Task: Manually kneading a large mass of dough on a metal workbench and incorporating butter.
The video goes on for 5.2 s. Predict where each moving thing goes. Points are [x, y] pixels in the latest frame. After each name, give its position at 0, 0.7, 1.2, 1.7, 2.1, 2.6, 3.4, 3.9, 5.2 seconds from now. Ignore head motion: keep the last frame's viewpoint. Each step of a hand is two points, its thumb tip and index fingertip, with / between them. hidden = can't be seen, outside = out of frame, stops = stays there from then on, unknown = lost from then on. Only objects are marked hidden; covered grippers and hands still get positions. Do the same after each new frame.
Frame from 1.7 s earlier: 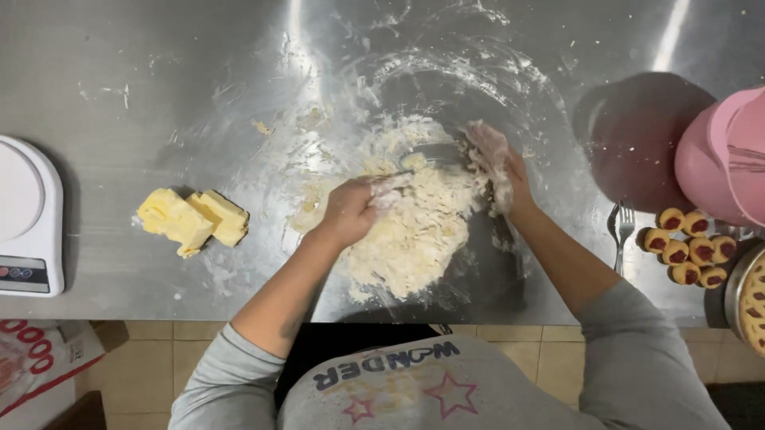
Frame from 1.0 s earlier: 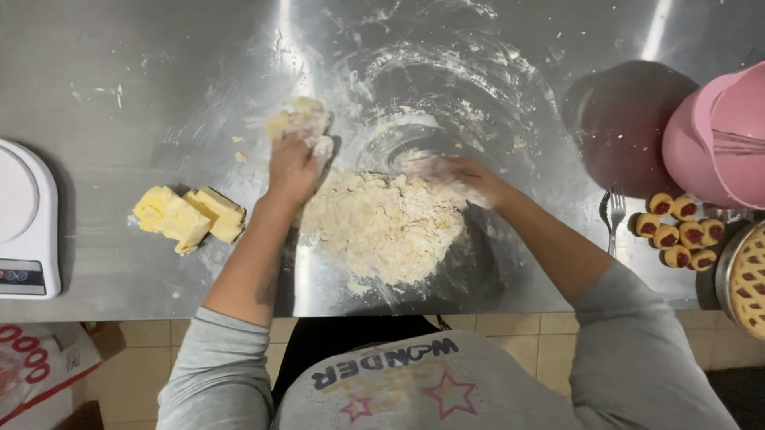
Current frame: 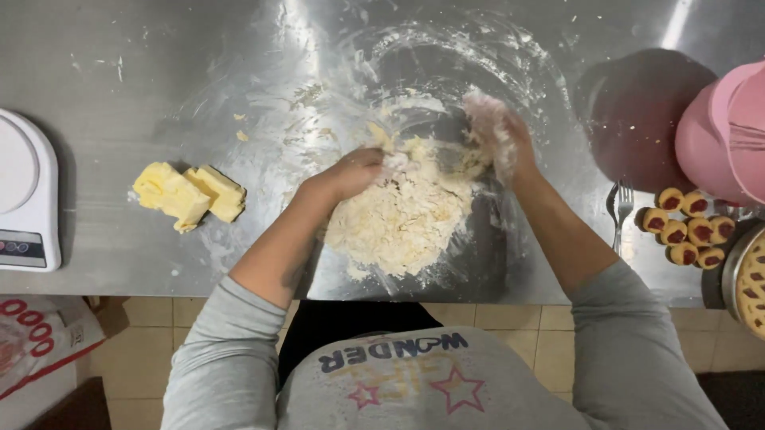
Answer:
mass of crumbly dough: [397, 215] [392, 216] [398, 213] [403, 210] [421, 179] [427, 173] [361, 190] [382, 168] [415, 147]
left hand: [383, 168]/[384, 163] [352, 165]/[351, 156] [400, 261]/[378, 201] [395, 210]/[386, 164] [406, 157]/[395, 137] [385, 180]/[370, 144] [307, 211]/[290, 176] [328, 274]/[329, 259] [289, 179]/[303, 153]
right hand: [507, 113]/[470, 97] [426, 156]/[409, 150] [437, 169]/[426, 148] [402, 228]/[415, 181] [453, 163]/[475, 116] [505, 177]/[505, 164] [410, 205]/[398, 195] [390, 292]/[381, 281] [402, 288]/[386, 269]

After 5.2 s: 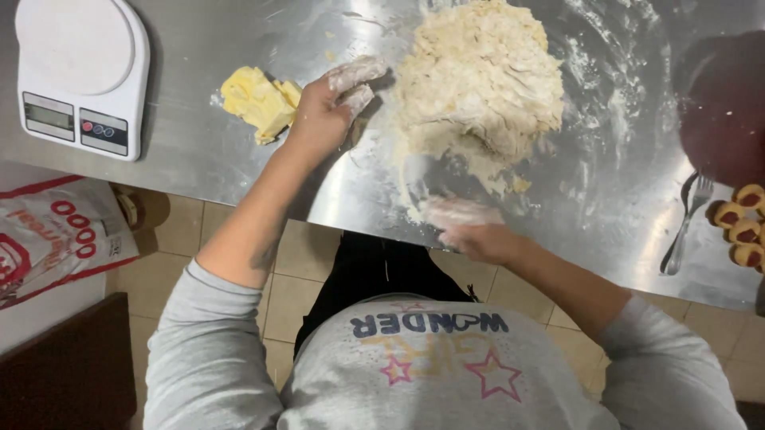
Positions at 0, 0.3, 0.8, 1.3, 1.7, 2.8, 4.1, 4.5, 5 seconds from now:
mass of crumbly dough: [480, 81] [480, 81] [480, 81] [505, 97] [509, 70] [481, 60] [497, 52] [530, 60] [530, 60]
left hand: [358, 101]/[379, 72] [322, 97]/[324, 65] [386, 133]/[399, 110] [457, 172]/[469, 128] [493, 84]/[525, 30] [467, 167]/[459, 137] [400, 56]/[404, 19] [400, 33]/outside [403, 37]/[389, 4]
right hand: [448, 239]/[433, 219] [349, 233]/[333, 188] [395, 174]/[414, 149] [481, 194]/[492, 178] [546, 174]/[547, 148] [512, 244]/[494, 209] [513, 158]/[495, 140] [412, 213]/[403, 161] [371, 109]/[391, 85]

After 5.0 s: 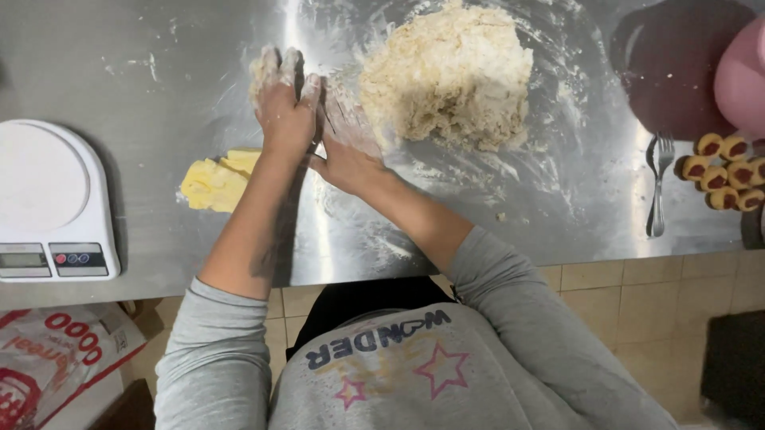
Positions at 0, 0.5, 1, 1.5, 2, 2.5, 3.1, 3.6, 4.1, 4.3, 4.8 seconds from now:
mass of crumbly dough: [449, 76] [476, 74] [471, 48] [478, 106] [459, 97] [456, 113] [465, 105] [452, 100] [447, 105] [431, 103] [429, 112]
left hand: [317, 87]/[297, 60] [420, 75]/[404, 42] outside [466, 78]/[437, 80] [450, 144]/[447, 117] [439, 178]/[425, 169] [427, 144]/[411, 138] [432, 154]/[417, 153] [418, 133]/[413, 78] [439, 174]/[425, 163] [439, 164]/[434, 158]
right hand: [307, 160]/[325, 130] [430, 180]/[451, 138] [516, 155]/[518, 141] [545, 86]/[567, 80] [526, 51]/[512, 39] [434, 112]/[426, 82] [427, 149]/[424, 139] [548, 29]/[559, 2] [484, 63]/[471, 64] [499, 113]/[483, 84] [499, 124]/[501, 91]

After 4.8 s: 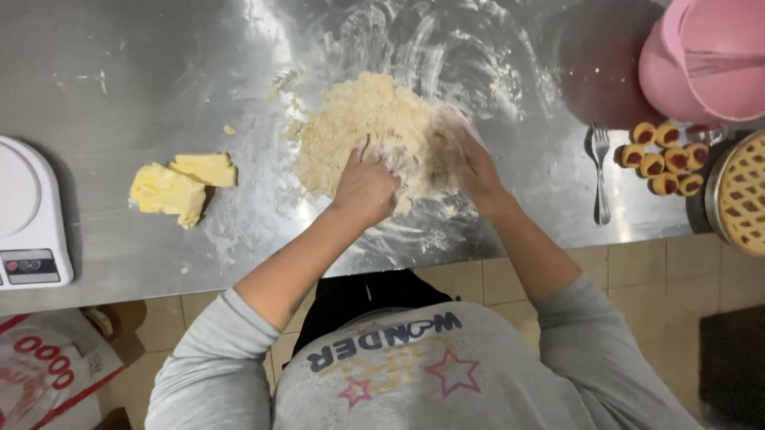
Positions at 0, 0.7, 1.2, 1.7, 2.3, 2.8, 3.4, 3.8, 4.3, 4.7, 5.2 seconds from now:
mass of crumbly dough: [373, 137] [347, 137] [330, 135] stops
smaller slab of butter: [204, 168] [204, 168] [237, 147] [357, 130] [391, 127] [376, 128] [367, 131] [372, 133] [353, 125] [334, 121] [377, 119]
left hand: [394, 184]/[390, 178] [338, 204]/[332, 197] [241, 183]/[219, 140] [336, 139]/[334, 132] [365, 143]/[358, 133] [351, 151]/[346, 141] [350, 141]/[344, 140] [356, 146]/[339, 141] [354, 136]/[343, 125] [343, 131]/[332, 118] [354, 177]/[351, 165]
right hand: [447, 145]/[448, 113] [383, 160]/[393, 151] [252, 164]/[252, 126] [359, 149]/[366, 119] [401, 144]/[408, 125] [372, 148]/[384, 84] [374, 142]/[373, 122] [368, 131]/[369, 119] [355, 148]/[357, 100] [367, 129]/[372, 123] [383, 122]/[369, 94]

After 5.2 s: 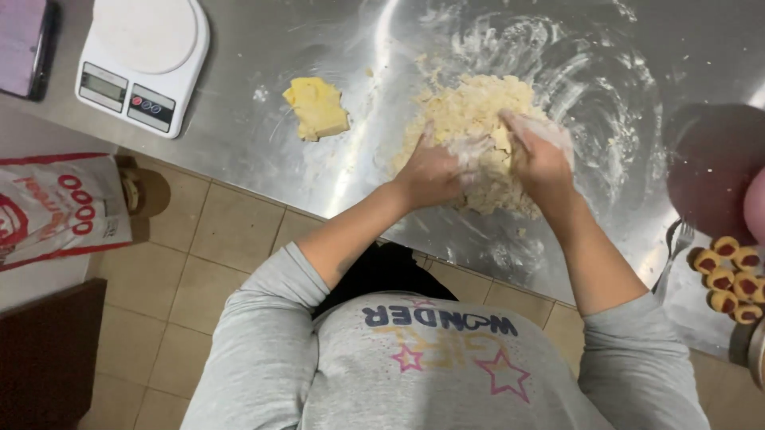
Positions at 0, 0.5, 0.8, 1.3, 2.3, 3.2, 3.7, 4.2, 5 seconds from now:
larger chunk of butter: [316, 107] [324, 116] [330, 125] [359, 131] [471, 118] [446, 121] [425, 96] [435, 109] [471, 121]
left hand: [459, 182]/[456, 170] [325, 112]/[295, 81] [329, 123]/[308, 95] [357, 135]/[351, 107] [447, 107]/[440, 62] [449, 130]/[440, 98] [416, 94]/[410, 68] [426, 139]/[428, 87] [461, 145]/[458, 122]
right hand: [505, 143]/[504, 112] [370, 158]/[373, 126] [351, 155]/[361, 136] [368, 156]/[379, 113] [526, 134]/[538, 113] [446, 151]/[462, 132] [507, 134]/[530, 100] [445, 139]/[470, 90] [482, 128]/[498, 107]

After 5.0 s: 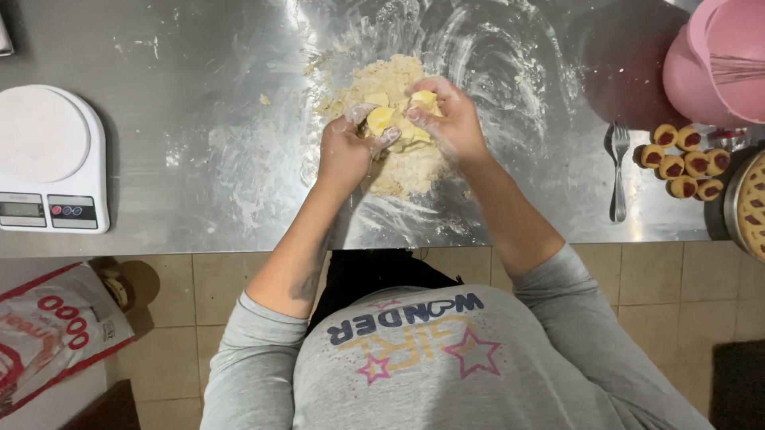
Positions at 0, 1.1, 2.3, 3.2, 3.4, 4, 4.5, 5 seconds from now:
mass of crumbly dough: [397, 125] [397, 125] [397, 125] [397, 125] [397, 125] [397, 125] [441, 104] [460, 74]
left hand: [394, 139]/[382, 117] [392, 136]/[377, 114] [387, 149]/[388, 137] [320, 127]/[355, 83] [306, 129]/[339, 82] [277, 118]/[255, 91] [360, 80]/[371, 62] [371, 24]/outside
right hand: [406, 116]/[414, 91] [386, 136]/[390, 109] [413, 96]/[407, 67] [390, 146]/[392, 133] [405, 139]/[407, 123] [456, 141]/[459, 125] [511, 125]/[524, 89] [484, 63]/[455, 43]

